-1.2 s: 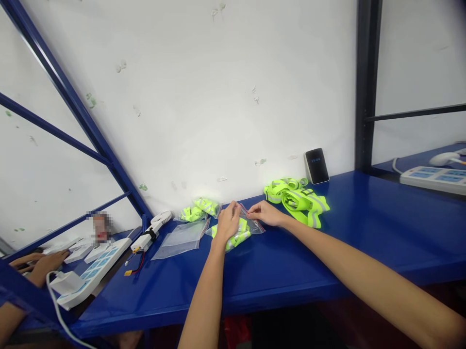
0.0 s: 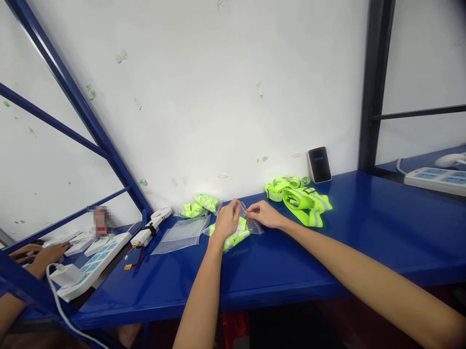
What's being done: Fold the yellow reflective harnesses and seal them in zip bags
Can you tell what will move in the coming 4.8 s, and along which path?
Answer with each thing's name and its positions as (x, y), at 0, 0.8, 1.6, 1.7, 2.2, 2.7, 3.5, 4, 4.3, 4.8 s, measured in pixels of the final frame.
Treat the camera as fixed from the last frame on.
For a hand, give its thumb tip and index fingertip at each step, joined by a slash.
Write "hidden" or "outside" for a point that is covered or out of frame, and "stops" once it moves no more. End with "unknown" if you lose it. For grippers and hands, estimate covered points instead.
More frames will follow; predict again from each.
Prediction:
zip bag with folded yellow harness: (237, 233) (237, 233) (234, 230) (234, 229) (235, 228) (234, 229) (237, 230) (226, 202) stops
yellow reflective harness: (307, 205) (307, 205) (307, 205) (307, 205) (307, 205) (307, 205) (307, 205) (307, 205) (307, 205) (290, 219)
left hand: (240, 205)/(243, 208) (244, 211)/(245, 211) (236, 205)/(236, 207) (235, 204)/(234, 206) (235, 204)/(234, 205) (235, 203)/(236, 204) (239, 203)/(242, 203) (224, 209)/(228, 207) (241, 220)/(244, 218) (243, 219)/(250, 218)
right hand: (247, 215)/(248, 221) (246, 214)/(246, 219) (245, 212)/(245, 214) (248, 214)/(247, 216) (247, 213)/(247, 217) (245, 212)/(245, 215) (245, 208)/(242, 213) (255, 184)/(257, 178) (273, 179)/(275, 178) (279, 218)/(287, 209)

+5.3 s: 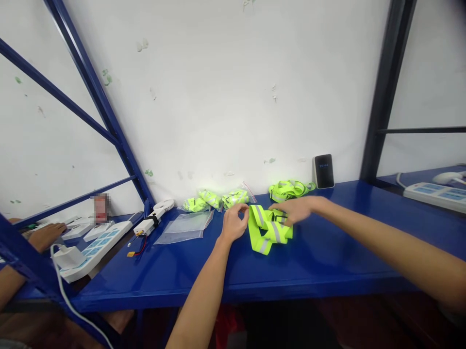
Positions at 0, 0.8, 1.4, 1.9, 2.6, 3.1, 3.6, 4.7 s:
yellow reflective harness: (269, 227) (269, 225) (265, 234) (260, 248) (260, 251) (258, 251) (260, 249) (263, 248)
left hand: (247, 212)/(251, 210) (256, 216)/(247, 197) (246, 203)/(246, 202) (242, 205)/(242, 216) (238, 201)/(233, 197) (246, 205)/(250, 203) (248, 209)/(246, 205) (248, 205)/(237, 196)
right hand: (283, 220)/(271, 208) (266, 191)/(259, 200) (262, 206)/(260, 189) (260, 196)/(258, 195) (257, 211)/(253, 196) (258, 204)/(255, 204) (261, 198)/(256, 196) (254, 210)/(252, 198)

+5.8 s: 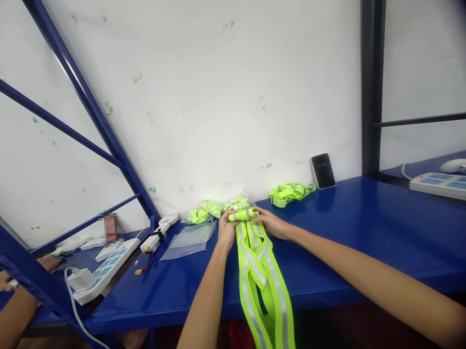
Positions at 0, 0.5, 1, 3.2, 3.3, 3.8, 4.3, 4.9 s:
yellow reflective harness: (257, 260) (257, 252) (258, 250) (257, 234) (256, 233) (259, 225) (255, 225) (253, 222)
left hand: (240, 222)/(236, 215) (239, 215)/(239, 205) (236, 209)/(248, 215) (245, 220)/(243, 210) (240, 216)/(243, 207) (248, 213)/(250, 208) (241, 209)/(248, 205) (250, 222)/(250, 211)
right hand: (251, 219)/(246, 210) (254, 217)/(254, 206) (258, 221)/(249, 211) (258, 205)/(255, 206) (257, 205)/(260, 204) (259, 210)/(256, 198) (259, 220)/(254, 201) (262, 220)/(256, 201)

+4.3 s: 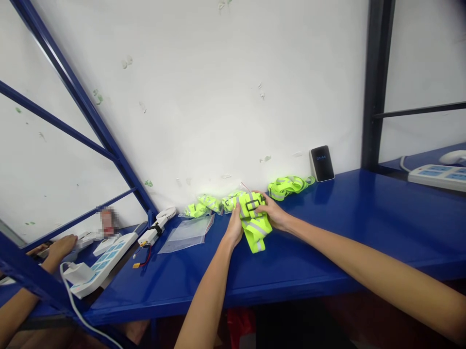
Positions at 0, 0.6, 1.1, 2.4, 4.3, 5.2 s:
yellow reflective harness: (253, 218) (251, 215) (253, 213) (251, 204) (251, 210) (255, 200)
left hand: (239, 202)/(246, 198) (248, 215)/(249, 204) (250, 210)/(243, 200) (243, 206)/(245, 201) (242, 206)/(249, 225) (244, 218)/(246, 224)
right hand: (258, 213)/(253, 193) (260, 213)/(254, 194) (259, 213)/(251, 194) (260, 213)/(252, 196) (255, 223)/(245, 206) (255, 203)/(260, 193)

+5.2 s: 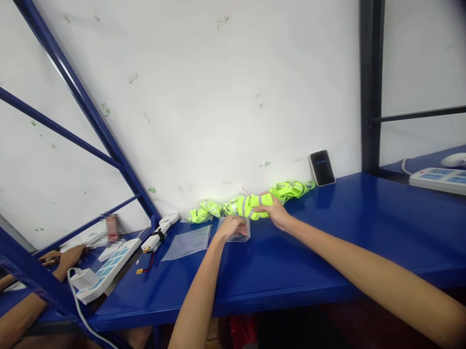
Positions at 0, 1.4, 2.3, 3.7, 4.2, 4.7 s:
yellow reflective harness: (255, 206) (254, 208) (254, 219) (229, 227) (237, 227) (241, 243)
clear zip bag: (236, 230) (227, 219) (228, 232) (233, 229) (239, 227) (246, 242)
left hand: (245, 224)/(247, 230) (237, 214)/(242, 214) (263, 236)/(246, 209) (260, 232)/(260, 214) unknown
right hand: (254, 209)/(259, 199) (254, 213)/(257, 200) (254, 227)/(251, 207) (256, 231)/(253, 233) (252, 217)/(250, 222) (254, 225)/(254, 235)

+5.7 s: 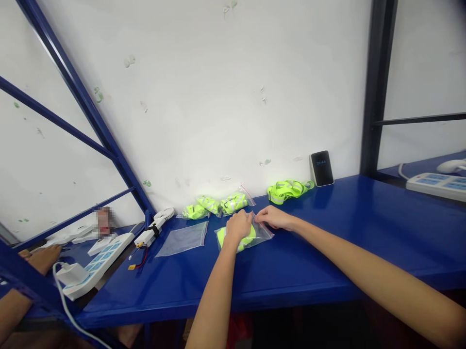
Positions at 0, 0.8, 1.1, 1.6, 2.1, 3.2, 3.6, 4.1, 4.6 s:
right hand: (254, 218)/(259, 225) (250, 222)/(250, 223) stops

